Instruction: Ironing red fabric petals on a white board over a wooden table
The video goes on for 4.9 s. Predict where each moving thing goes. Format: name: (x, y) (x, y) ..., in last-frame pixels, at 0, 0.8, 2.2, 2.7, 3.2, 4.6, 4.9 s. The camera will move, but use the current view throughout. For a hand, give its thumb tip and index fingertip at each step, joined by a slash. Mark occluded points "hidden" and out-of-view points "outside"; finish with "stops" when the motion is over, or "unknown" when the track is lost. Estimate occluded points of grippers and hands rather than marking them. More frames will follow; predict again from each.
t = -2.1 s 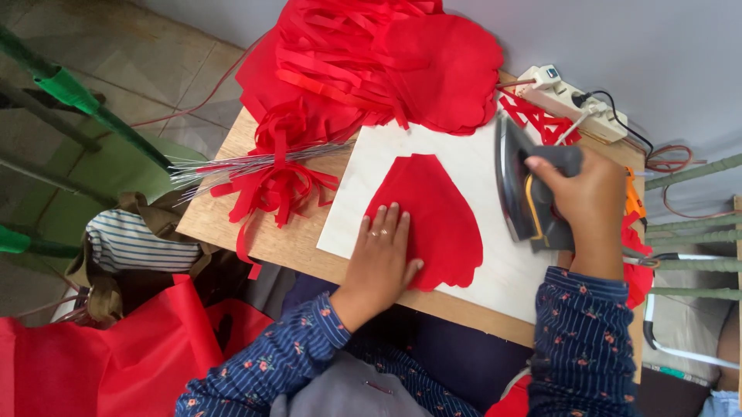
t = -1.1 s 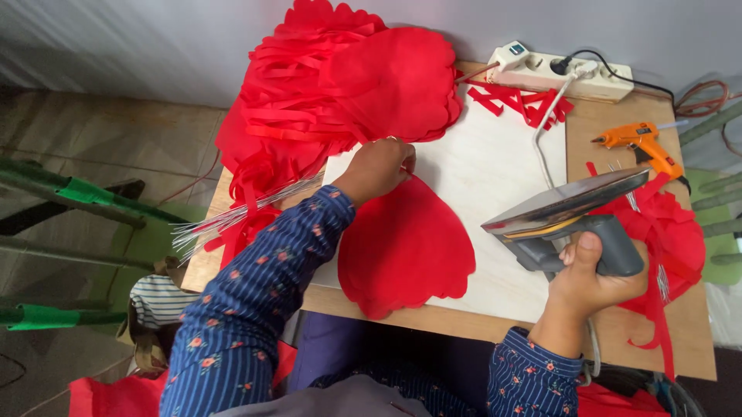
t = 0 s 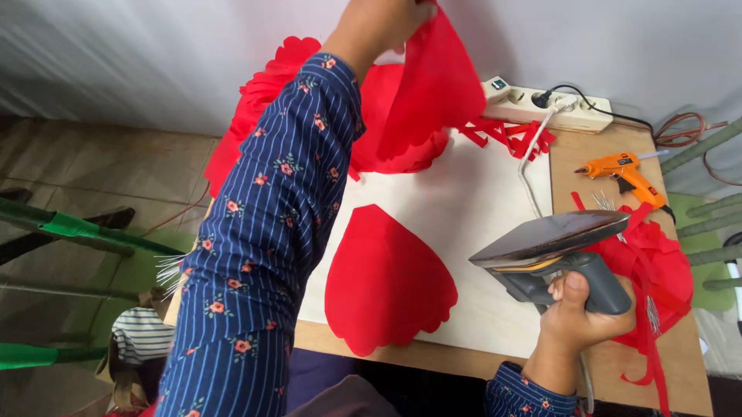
grey clothes iron: (553, 257) (552, 258) (445, 240) (415, 249) (431, 233) (404, 249) (425, 248)
red fabric petal: (431, 83) (392, 101) (395, 109) stops
red fabric petal: (387, 281) (387, 281) (387, 281) (387, 281) (387, 281) (371, 287) (374, 282)
left hand: (409, 30)/(413, 38) (329, 98)/(329, 88) (356, 311)/(363, 280) (371, 314)/(371, 285) (370, 314)/(363, 271) (364, 318)/(356, 263) (361, 313)/(360, 258)
right hand: (578, 270)/(582, 287) (577, 269)/(580, 287) (439, 232)/(477, 227) (403, 243)/(427, 225) (417, 224)/(444, 207) (393, 234)/(418, 222) (411, 233)/(437, 224)

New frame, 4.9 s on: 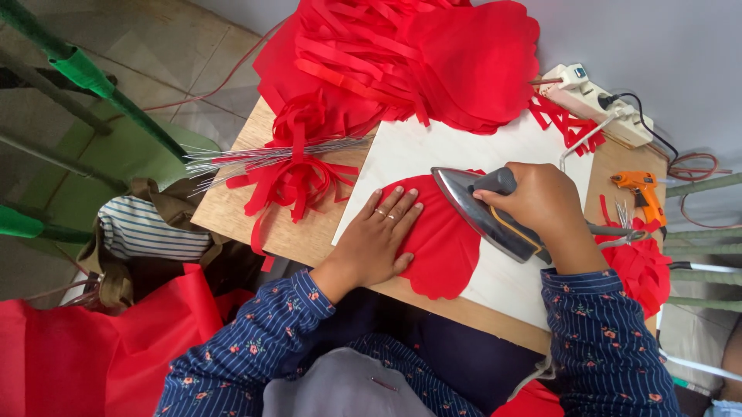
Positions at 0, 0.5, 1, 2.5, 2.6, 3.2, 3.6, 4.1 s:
grey clothes iron: (492, 212) (539, 205) (510, 214) (493, 259) (502, 268) (521, 224) (470, 225) (512, 207)
red fabric petal: (427, 232) (424, 227) (415, 226) (427, 214) (427, 214) (442, 215) stops
left hand: (410, 258)/(419, 206) (406, 236)/(419, 196) (438, 256)/(417, 189) (432, 168)/(444, 151) (432, 167)/(445, 148) (459, 245)/(432, 177) (432, 273)/(419, 216) (433, 265)/(417, 212)
right hand: (483, 194)/(510, 192) (528, 183)/(565, 185) (494, 196)/(526, 199) (496, 275)/(507, 247) (502, 286)/(516, 261) (513, 201)/(554, 209) (465, 208)/(493, 203) (506, 184)/(534, 183)

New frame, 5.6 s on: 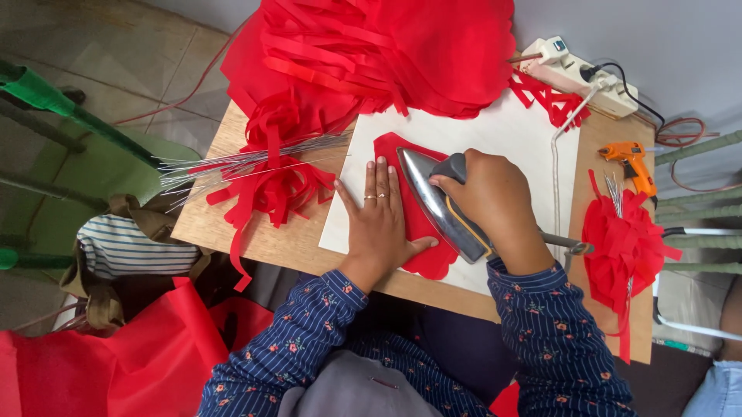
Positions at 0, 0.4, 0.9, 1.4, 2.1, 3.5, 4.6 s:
grey clothes iron: (444, 203) (474, 191) (460, 207) (465, 200) (458, 217) (478, 220) (481, 214)
right hand: (440, 178)/(467, 175) (468, 167)/(501, 159) (455, 182)/(489, 177) (460, 176)/(494, 170) (450, 193)/(480, 190) (474, 196)/(506, 193) (472, 193)/(503, 183)

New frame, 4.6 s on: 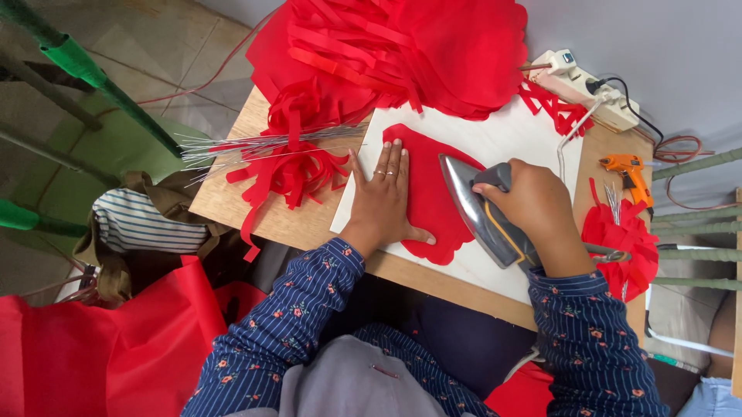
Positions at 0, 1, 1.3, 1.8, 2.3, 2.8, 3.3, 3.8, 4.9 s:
grey clothes iron: (488, 210) (489, 220) (469, 208) (471, 235) (467, 201) (471, 237) (561, 216) (488, 196) (497, 210)
red fabric petal: (431, 192) (441, 180) (441, 182) (441, 182) (441, 182) (441, 182) (449, 181) (446, 199) (449, 198)
left hand: (440, 244)/(406, 153) (448, 118)/(471, 124) (453, 149)/(472, 145) (451, 151)/(471, 145) (451, 149)/(470, 144) (452, 150)/(470, 144) (422, 131)/(447, 132) (456, 219)/(439, 165) (455, 219)/(428, 168)
right hand: (481, 188)/(511, 181) (486, 224)/(498, 201) (465, 216)/(467, 194) (471, 258)/(466, 228) (467, 209)/(477, 187) (472, 263)/(479, 238) (555, 206)/(585, 207) (488, 167)/(511, 167) (500, 181)/(521, 180)

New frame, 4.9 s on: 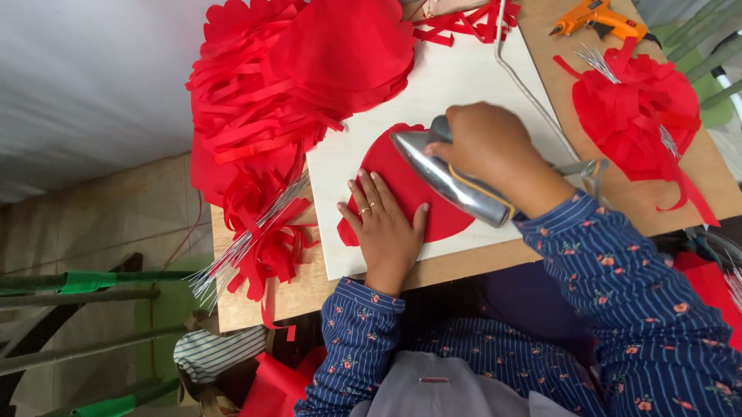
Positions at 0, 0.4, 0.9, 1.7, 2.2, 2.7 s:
grey clothes iron: (452, 174) (445, 156) (453, 146) (431, 165) (456, 146) (502, 123)
left hand: (427, 202)/(375, 174) (425, 202)/(375, 174) (425, 201)/(375, 174) (426, 202)/(375, 174) (424, 202)/(373, 174) (375, 222)/(348, 195)
right hand: (433, 149)/(457, 130) (427, 131)/(453, 116) (439, 115)/(465, 104) (411, 144)/(428, 124) (440, 116)/(464, 101) (491, 95)/(530, 92)

